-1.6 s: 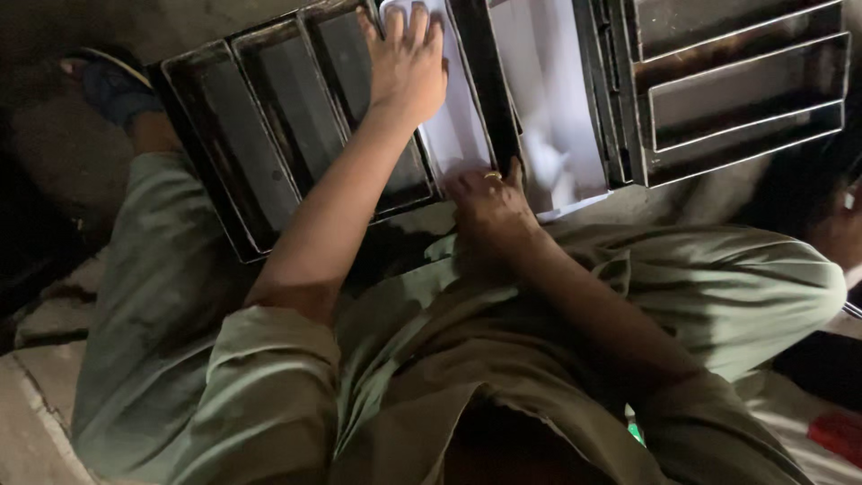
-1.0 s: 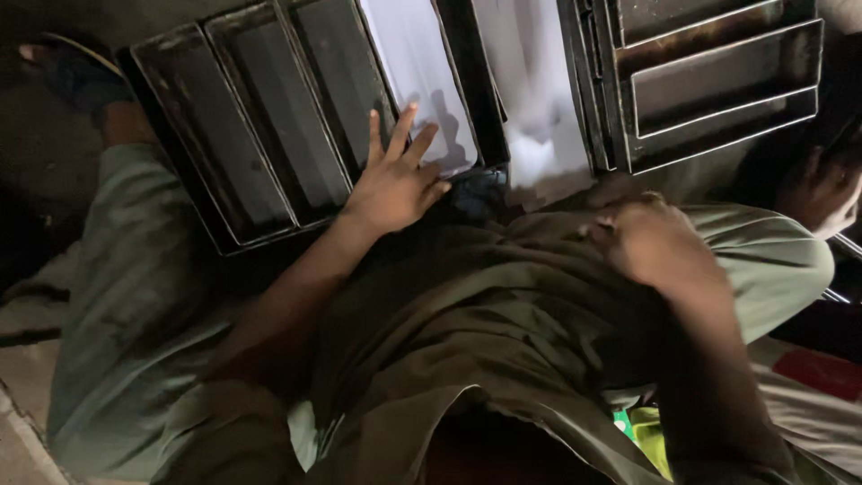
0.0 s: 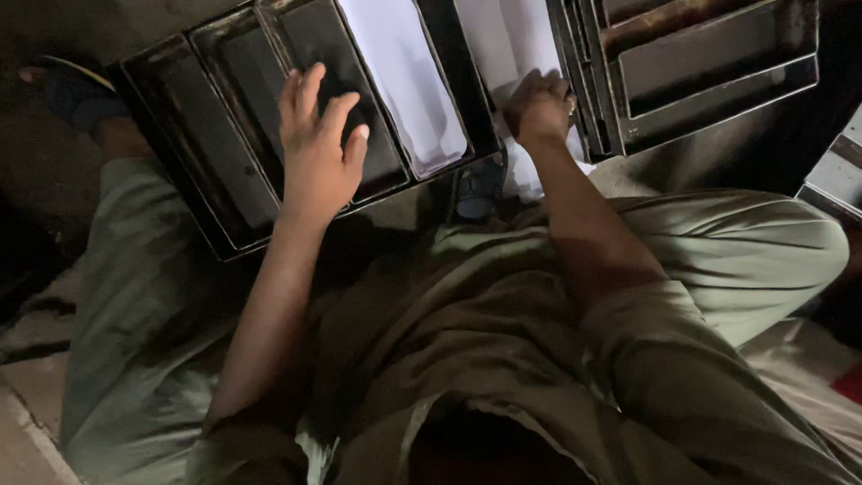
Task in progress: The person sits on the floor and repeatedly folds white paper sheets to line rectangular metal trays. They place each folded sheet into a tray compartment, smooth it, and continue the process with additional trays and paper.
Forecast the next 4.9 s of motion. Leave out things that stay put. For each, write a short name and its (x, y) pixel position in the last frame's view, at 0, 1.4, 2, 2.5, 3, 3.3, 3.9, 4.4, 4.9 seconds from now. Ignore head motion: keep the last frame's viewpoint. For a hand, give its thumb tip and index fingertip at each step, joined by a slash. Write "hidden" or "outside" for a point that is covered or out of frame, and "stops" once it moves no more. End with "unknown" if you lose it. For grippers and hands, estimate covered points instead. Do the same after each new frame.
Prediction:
four-compartment metal tray: (307, 101) (307, 101) (307, 101) (307, 101) (307, 101) (307, 101) (307, 101) (307, 101) (286, 115)
white paper sheet: (519, 67) (362, 136) (358, 164) (337, 133) (315, 138) (302, 134) (293, 115) (299, 124) (252, 111)
left hand: (365, 129)/(355, 100) (335, 65)/(339, 52) (350, 61)/(345, 46) unknown
right hand: (510, 103)/(539, 65) (390, 56)/(381, 44) (399, 57)/(387, 51) (407, 165)/(408, 97) (423, 216)/(401, 168) (404, 195)/(377, 195) (375, 212)/(374, 181) (389, 223)/(356, 197) (430, 93)/(453, 55)

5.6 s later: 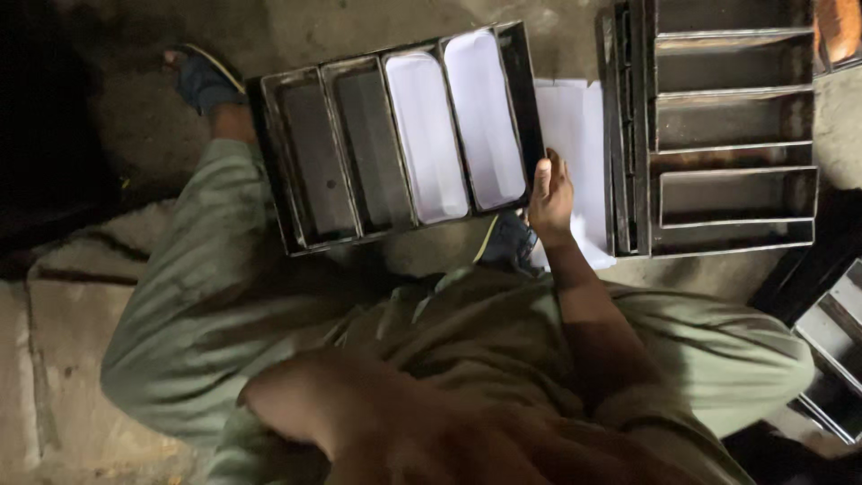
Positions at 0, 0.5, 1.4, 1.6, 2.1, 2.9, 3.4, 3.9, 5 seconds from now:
white paper sheet: (574, 164) (574, 164) (574, 164) (574, 164) (574, 164) (583, 166) (585, 162) (586, 162) (391, 192)
left hand: outside outside (479, 255)/(484, 214) (445, 246)/(446, 206) (495, 216)/(499, 173) (477, 195)/(479, 174) (482, 208)/(487, 188) (470, 208)/(475, 188) (391, 113)/(394, 117)
right hand: (544, 164)/(548, 149) (543, 159)/(542, 149) (550, 183)/(567, 164) (533, 187)/(563, 164) (556, 191)/(574, 164) (592, 185)/(591, 186) (537, 198)/(564, 167) (573, 186)/(578, 189) (445, 119)/(436, 101)

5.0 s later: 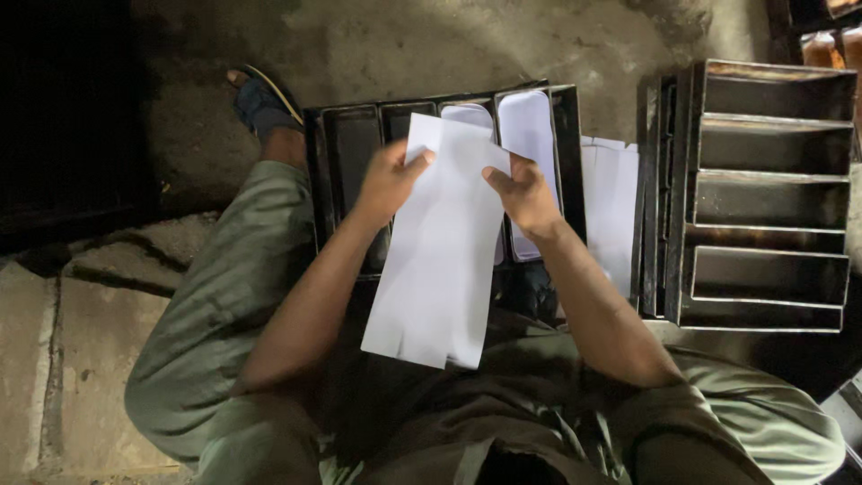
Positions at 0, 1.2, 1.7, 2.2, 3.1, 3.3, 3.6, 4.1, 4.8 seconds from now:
white paper sheet: (438, 240) (422, 204) (415, 199) (412, 178) (414, 188) (418, 178) stops
white paper sheet: (610, 216) (610, 216) (610, 216) (610, 216) (610, 216) (610, 216) (600, 222) (593, 226) (433, 241)
left hand: (433, 156)/(435, 160) (406, 103)/(415, 78) (396, 284)/(401, 275) (411, 267)/(400, 255) (408, 168)/(406, 160) (398, 178)/(400, 163) (405, 190)/(387, 151) (426, 198)/(404, 156) (421, 156)/(424, 157)
right hand: (486, 170)/(478, 151) (448, 303)/(447, 254) (457, 274)/(440, 267) (420, 287)/(435, 257) (472, 350)/(454, 303) outside (579, 248)/(603, 220) (608, 240)/(609, 249) (472, 168)/(468, 155)

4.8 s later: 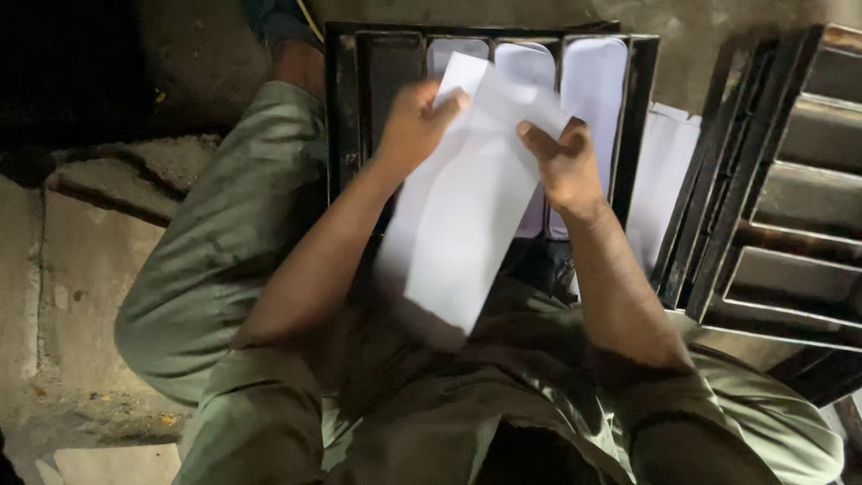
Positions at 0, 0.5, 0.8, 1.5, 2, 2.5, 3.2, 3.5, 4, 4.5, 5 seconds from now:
four-compartment metal tray: (488, 135) (488, 135) (488, 135) (488, 135) (488, 135) (488, 135) (472, 117) (467, 111) (457, 130) hidden hidden
four-compartment metal tray: (805, 189) (805, 189) (805, 189) (805, 189) (805, 189) (805, 189) (805, 189) (777, 246) (676, 181) (427, 120) (423, 124)
white paper sheet: (465, 199) (452, 214) (426, 148) (386, 148) (393, 121) (399, 136) (379, 116) (379, 116) (379, 116) hidden hidden
left hand: (466, 99)/(468, 100) (479, 117)/(484, 105) (403, 53)/(405, 15) (353, 201)/(376, 183) (386, 217)/(376, 199) (410, 77)/(412, 54) unknown
right hand: (524, 123)/(521, 105) (511, 125)/(507, 98) (471, 186)/(492, 137) (445, 244)/(420, 216) (394, 258)/(411, 222) (397, 253)/(384, 224) (767, 306)/(809, 323) (730, 292)/(733, 301) (711, 303)/(719, 284) (671, 168)/(662, 174) (600, 215)/(623, 204)

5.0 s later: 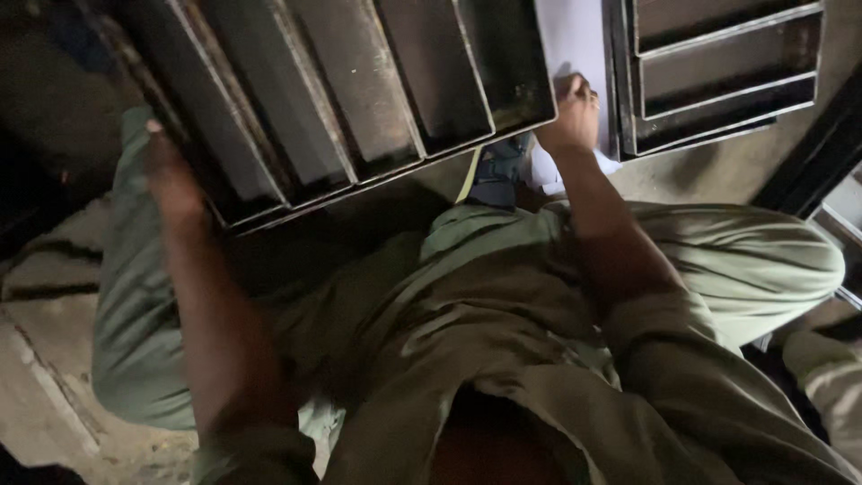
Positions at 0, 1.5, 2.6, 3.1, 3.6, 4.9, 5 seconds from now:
four-compartment metal tray: (323, 88) (322, 60) stops
white paper sheet: (572, 74) (567, 60) (481, 114) (483, 87) (459, 55) stops
left hand: (175, 129)/(170, 134) (455, 169)/(459, 156) outside outside outside (449, 157)/(444, 143) (458, 149)/(447, 144)
right hand: (532, 98)/(551, 75) (576, 85)/(578, 86) (520, 10)/outside (530, 102)/(566, 15) (560, 174)/(547, 122) (522, 145)/(509, 137) (510, 155)/(505, 143)

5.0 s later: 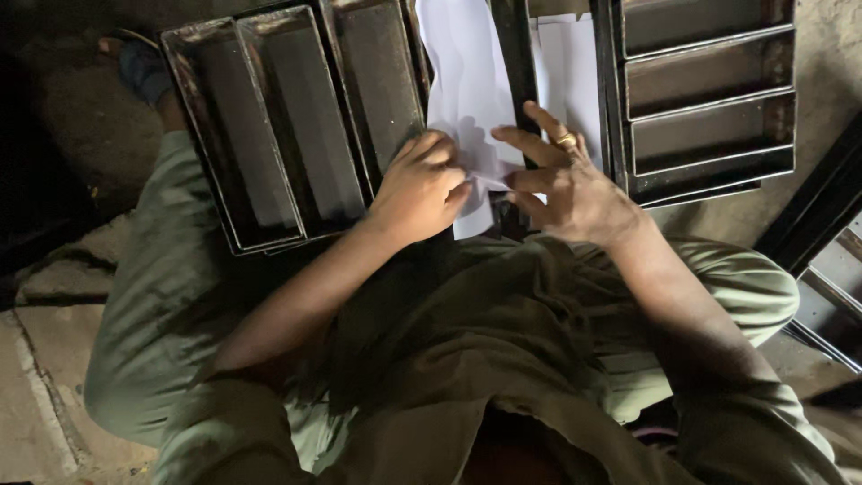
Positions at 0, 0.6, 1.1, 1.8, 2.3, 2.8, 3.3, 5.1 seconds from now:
white paper sheet: (467, 115) (467, 105) (467, 96) (398, 101) (448, 191) (450, 195) (453, 203) (471, 128)
left hand: (464, 194)/(454, 188) (458, 187)/(458, 179) (488, 200)/(477, 171) (347, 66)/(336, 36) (440, 101)/(439, 92) (441, 84)/(441, 73) (453, 99)/(456, 101) (416, 50)/(448, 13)
right hand: (510, 202)/(506, 191) (489, 209)/(483, 199) (501, 191)/(502, 192) (458, 186)/(465, 119) (502, 108)/(499, 98) (511, 105)/(501, 98) (517, 114)/(507, 87) (540, 217)/(524, 176)

